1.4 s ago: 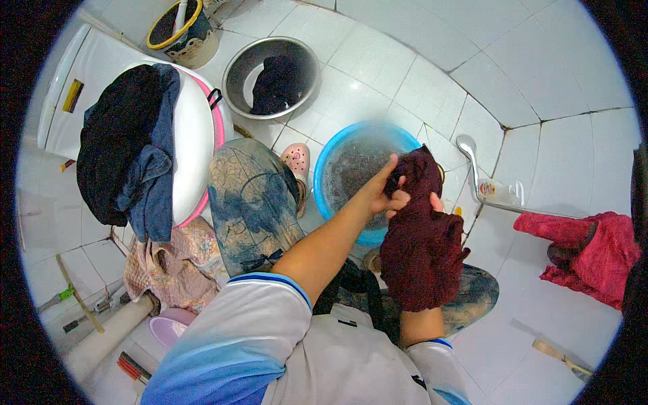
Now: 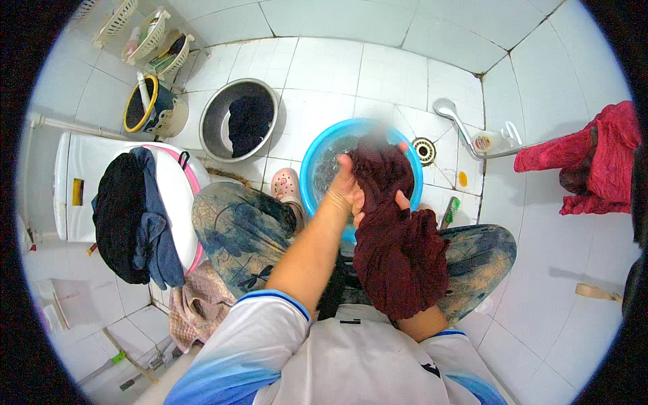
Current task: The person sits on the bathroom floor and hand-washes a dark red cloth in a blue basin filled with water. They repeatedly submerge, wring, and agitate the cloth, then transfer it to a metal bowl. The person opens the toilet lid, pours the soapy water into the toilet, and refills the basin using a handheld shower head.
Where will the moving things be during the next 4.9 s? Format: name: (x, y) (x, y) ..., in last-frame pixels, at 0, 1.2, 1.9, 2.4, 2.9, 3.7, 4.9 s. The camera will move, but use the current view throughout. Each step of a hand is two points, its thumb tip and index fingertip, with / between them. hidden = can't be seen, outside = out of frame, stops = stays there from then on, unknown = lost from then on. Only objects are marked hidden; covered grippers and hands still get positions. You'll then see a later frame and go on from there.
dark red cloth: (395, 238) (395, 240) (378, 234) (396, 232) (408, 248) (380, 238) (391, 204)
left hand: (344, 153)/(392, 143) (356, 144)/(405, 129) (386, 175)/(387, 159) (396, 153)/(390, 145) (346, 137)/(397, 122) (391, 180)/(387, 166) (371, 199)/(370, 157)
right hand: (397, 190)/(370, 190) (397, 194)/(356, 188) (343, 216)/(348, 197) (366, 200)/(363, 193) (406, 193)/(369, 207) (349, 206)/(345, 200) (387, 172)/(389, 162)

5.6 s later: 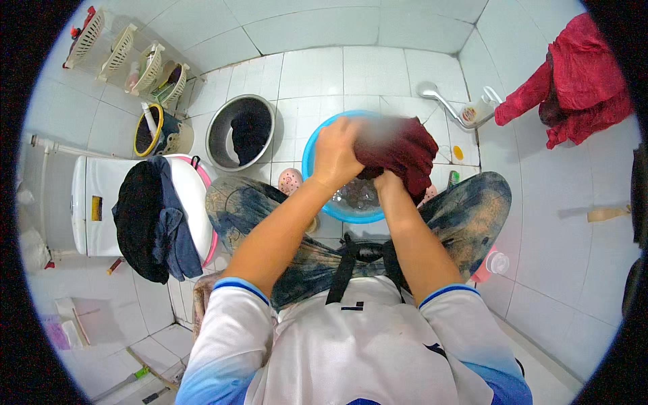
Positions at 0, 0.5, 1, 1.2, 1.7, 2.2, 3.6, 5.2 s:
dark red cloth: (398, 150) (382, 104) (364, 142) (375, 146) (407, 156) (392, 171) (387, 228) (389, 168)
left hand: (368, 147)/(364, 124) (320, 97)/(320, 91) (395, 111)/(392, 92) (394, 125)/(391, 105) (351, 83)/(351, 83) (275, 71)/(287, 62) (278, 150)/(337, 107) (339, 144)/(350, 138)
right hand: (393, 133)/(382, 125) (348, 127)/(369, 92) (304, 183)/(296, 175) (324, 185)/(313, 175) (401, 91)/(365, 91) (372, 116)/(345, 105) (376, 185)/(309, 180) (353, 93)/(338, 111)

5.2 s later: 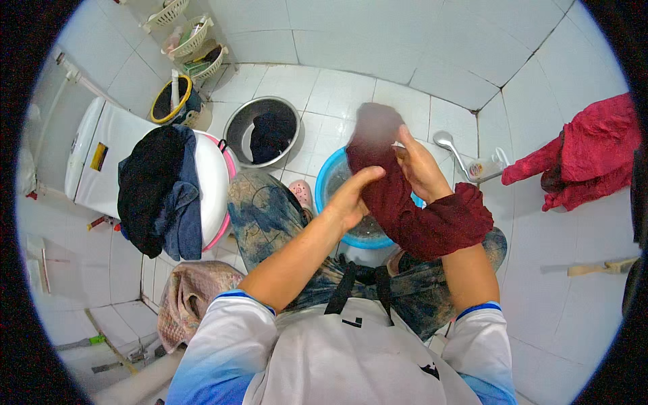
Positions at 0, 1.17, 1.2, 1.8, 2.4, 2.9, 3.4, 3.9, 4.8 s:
dark red cloth: (403, 202) (232, 80) (232, 81) (220, 69) (262, 129) stops
bundle of black and denim clothes: (159, 191) (159, 191) (159, 191) (159, 191) (159, 191) (159, 191) (159, 191) (159, 191) (190, 181)
left hand: (379, 170)/(386, 167) (219, 50)/(211, 42) (216, 51)/(208, 44) (196, 43)/(190, 37) (249, 360)/(274, 372) outside outside (291, 355)/(343, 312) (141, 163)/(140, 166)
right hand: (403, 129)/(381, 140) (413, 220)/(409, 217) (411, 220)/(408, 218) (385, 225)/(384, 222) (376, 237)/(376, 231) (374, 248)/(375, 239) (371, 250)/(374, 240) (373, 251)/(374, 241) (253, 189)/(256, 165)

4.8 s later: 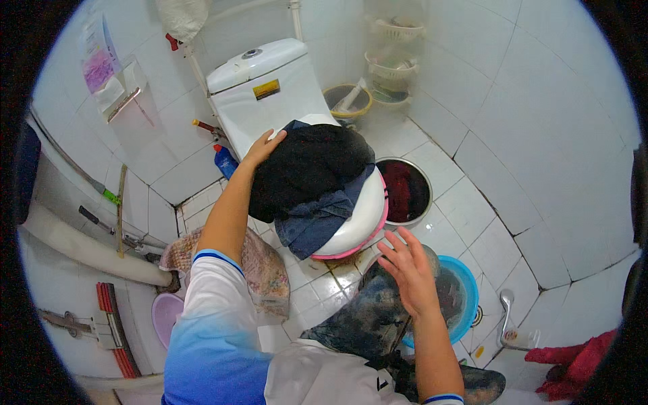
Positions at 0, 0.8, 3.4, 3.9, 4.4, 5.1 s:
bundle of black and denim clothes: (310, 182) (329, 200) (415, 191) stops
white toilet lid and pink-trimmed seat: (349, 215) (349, 215) (349, 215) (349, 215) (327, 187) (331, 160)
left hand: (281, 133)/(271, 132) (308, 183)/(308, 177) unknown
right hand: (401, 252)/(401, 228) (359, 207)/(368, 198) (389, 328)/(394, 319) (397, 340)/(401, 329) (399, 340)/(400, 332) (418, 331)/(420, 324)

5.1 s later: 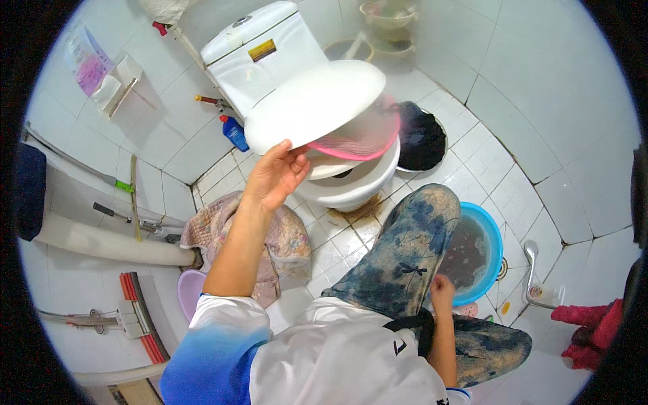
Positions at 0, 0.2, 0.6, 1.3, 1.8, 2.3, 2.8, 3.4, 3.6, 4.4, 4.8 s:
blue plastic basin: (466, 254) (466, 254) (466, 254) (466, 254) (466, 254) (466, 254) (466, 254) (441, 233) (442, 251) (472, 241) (514, 212)
white toilet lid and pink-trimmed seat: (316, 106) (307, 109) (314, 113) (263, 44) (258, 42) (261, 43) (227, 46) (254, 34) stops
left hand: (286, 143)/(294, 143) (273, 143)/(283, 143) (299, 181)/(310, 176) (212, 30)/(220, 25) (197, 25)/(209, 28) (186, 24)/(204, 27) (166, 34)/(179, 33) (432, 193)/(427, 194) (408, 204)/(403, 208) (434, 185)/(432, 194) (462, 145)/(462, 159)
right hand: (437, 283)/(438, 275) (449, 233)/(449, 225) (348, 149)/(349, 147) (484, 222)/(480, 217) (471, 270)/(468, 269) (453, 283)/(452, 284) (454, 263)/(452, 261) (489, 271)/(485, 273) (478, 283)/(470, 286) (513, 267)/(507, 271) (576, 231)/(570, 238)

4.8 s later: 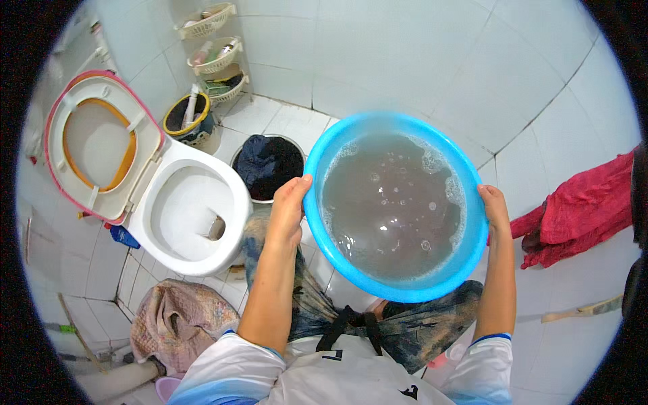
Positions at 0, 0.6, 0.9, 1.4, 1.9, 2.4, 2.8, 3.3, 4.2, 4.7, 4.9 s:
blue plastic basin: (395, 207) (274, 239) (231, 243) (227, 231) (225, 225) (226, 221) (227, 217) (216, 214) (199, 204) (180, 184) (169, 177)
left hand: (306, 176)/(313, 188) (147, 258)/(162, 255) (146, 272)/(155, 263) (159, 267)/(166, 259) (162, 266)/(173, 257) (160, 262)/(172, 252) (160, 260)/(174, 250) (156, 257)/(168, 249) (161, 251)/(171, 242) (206, 249)/(217, 241) (232, 244)/(247, 235)
right hand: (477, 185)/(473, 194) (415, 141)/(417, 151) (331, 141)/(335, 145) (300, 127)/(308, 132) (294, 119)/(303, 124) (297, 116)/(306, 121) (294, 111)/(304, 115) (280, 105)/(295, 109) (238, 85)/(246, 84) (154, 85)/(165, 83) (108, 117)/(114, 109)

